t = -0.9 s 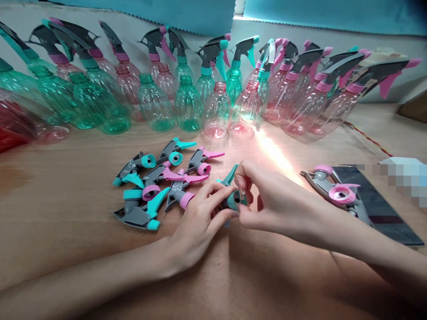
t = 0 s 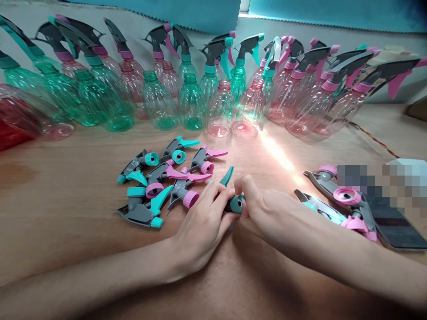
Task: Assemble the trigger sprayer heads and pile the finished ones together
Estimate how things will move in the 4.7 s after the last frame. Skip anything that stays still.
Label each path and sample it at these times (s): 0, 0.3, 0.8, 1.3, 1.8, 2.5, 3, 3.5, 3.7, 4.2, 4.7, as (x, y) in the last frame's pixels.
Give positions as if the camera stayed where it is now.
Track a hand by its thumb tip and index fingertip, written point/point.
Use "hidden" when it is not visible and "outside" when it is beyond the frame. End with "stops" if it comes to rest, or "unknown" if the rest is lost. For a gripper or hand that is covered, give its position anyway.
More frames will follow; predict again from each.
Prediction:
teal and grey sprayer head: (231, 199) (234, 201) (241, 206) (246, 218) (250, 225) (241, 207) (234, 201) (236, 205) (235, 209) stops
left hand: (231, 212)/(242, 201) (235, 213)/(245, 199) (246, 221)/(252, 220) (245, 225)/(254, 230) (246, 228)/(244, 247) (244, 217)/(249, 202) (229, 207)/(243, 197) (232, 210)/(243, 202) (229, 213)/(238, 204) (230, 210)/(239, 206) (233, 212)/(239, 209)
right hand: (251, 210)/(239, 209) (252, 206)/(246, 194) (257, 216)/(259, 216) (264, 217)/(255, 223) (271, 222)/(264, 235) (262, 218)/(273, 202) (248, 212)/(257, 200) (243, 217)/(250, 194) (244, 222)/(244, 200) (241, 221)/(239, 203) (248, 229)/(234, 205)

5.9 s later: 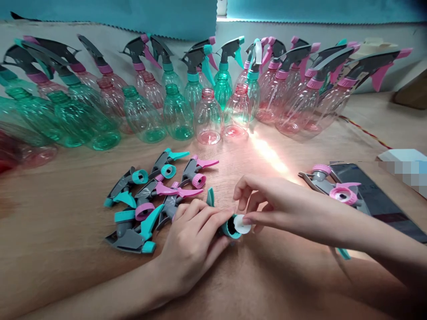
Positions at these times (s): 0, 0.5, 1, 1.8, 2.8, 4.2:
teal and grey sprayer head: (227, 224) (229, 228) (230, 229) (231, 232) (226, 228) (203, 196)
teal and grey sprayer head: (342, 252) (342, 252) (342, 252) (342, 252) (342, 252) (356, 217)
left hand: (229, 230)/(234, 215) (235, 236)/(234, 223) (235, 238)/(235, 224) (238, 247)/(237, 223) (229, 232)/(232, 227) (311, 207)/(305, 193)
right hand: (245, 217)/(240, 207) (237, 227)/(238, 225) (249, 225)/(246, 228) (250, 241)/(222, 207) (244, 230)/(216, 219) (310, 161)/(294, 147)

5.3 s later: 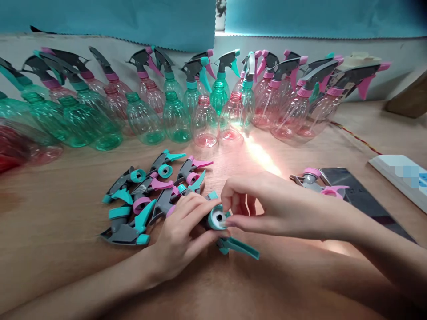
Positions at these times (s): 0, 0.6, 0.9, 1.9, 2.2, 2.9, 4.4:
teal and grey sprayer head: (223, 233) (220, 248) (217, 248) (212, 243) (213, 245) (208, 243) (202, 243)
left hand: (225, 228)/(226, 212) (233, 262)/(231, 216) (229, 260)/(228, 225) (227, 240)/(222, 225) (228, 239)/(222, 226) (222, 235)/(226, 217) (222, 235)/(222, 213)
right hand: (235, 222)/(233, 217) (234, 238)/(240, 222) (232, 257)/(238, 228) (234, 234)/(231, 234) (237, 234)/(228, 237) (236, 224)/(240, 217) (234, 231)/(220, 214)

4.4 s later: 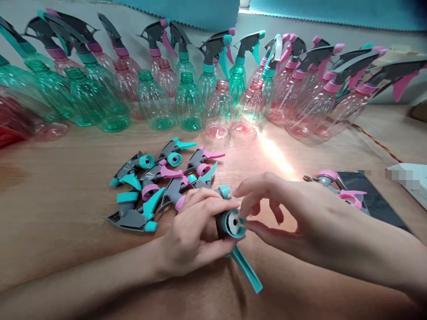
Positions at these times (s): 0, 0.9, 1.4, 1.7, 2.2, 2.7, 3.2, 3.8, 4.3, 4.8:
teal and grey sprayer head: (232, 239) (231, 244) (233, 239) (238, 239) (234, 235) (232, 223) (211, 172) (228, 162) (232, 163) (232, 163)
pink and grey sprayer head: (325, 180) (325, 180) (325, 180) (325, 180) (325, 180) (325, 180) (325, 180) (325, 180) (354, 176) hidden
left hand: (236, 229)/(241, 208) (244, 242)/(241, 217) (243, 236)/(238, 209) (247, 239)/(237, 218) (239, 238)/(232, 227) (238, 229)/(233, 210) (228, 176)/(220, 154) (246, 171)/(244, 159) (355, 214)/(356, 186) unknown
right hand: (254, 227)/(242, 208) (248, 232)/(234, 205) (252, 229)/(238, 207) (247, 231)/(240, 221) (259, 236)/(253, 249) (257, 223)/(260, 235) (296, 160)/(318, 143) (316, 147)/(319, 118) (369, 144)/(342, 124) (357, 168)/(334, 144)

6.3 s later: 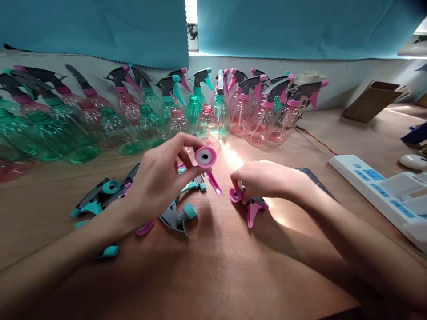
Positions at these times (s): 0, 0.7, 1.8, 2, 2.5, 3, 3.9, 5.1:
pink and grey sprayer head: (202, 164) (207, 249) (201, 247) (201, 246) (204, 245) (202, 247) stops
pink and grey sprayer head: (248, 202) hidden (220, 182) stops
left hand: (207, 169)/(205, 151) (209, 238)/(212, 230) (205, 233)/(210, 220) (204, 235)/(210, 221) (206, 235)/(211, 215) stops
right hand: (246, 195)/(242, 192) (216, 224)/(222, 231) (207, 231)/(211, 222) (218, 231)/(208, 236) (222, 219)/(213, 227) (211, 215)/(216, 206) (207, 233)/(221, 217) (209, 227)/(212, 229)

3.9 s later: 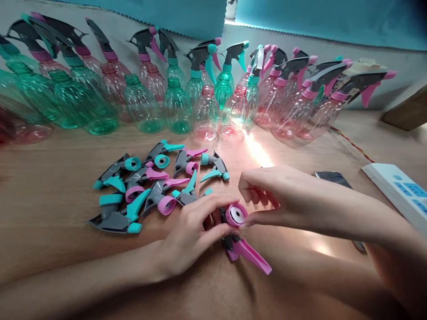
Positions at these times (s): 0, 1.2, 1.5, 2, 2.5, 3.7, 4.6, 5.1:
pink and grey sprayer head: (235, 236) (234, 238) (234, 238) (234, 241) (234, 242) (241, 248) (238, 225) (179, 173)
pink and grey sprayer head: (262, 172) (262, 172) (262, 172) (262, 172) (262, 172) (262, 172) (262, 172) (274, 188)
left hand: (235, 227)/(240, 206) (237, 228)/(241, 208) (237, 231)/(242, 211) (239, 230)/(244, 216) (239, 231)/(244, 212) (240, 240)/(238, 223) (237, 213)/(231, 188) (187, 185)/(180, 163)
right hand: (245, 225)/(257, 209) (244, 219)/(246, 220) (245, 218)/(244, 221) (244, 221)/(242, 225) (248, 219)/(245, 223) (243, 223)/(251, 234) (277, 203)/(271, 196) (275, 193)/(264, 187)

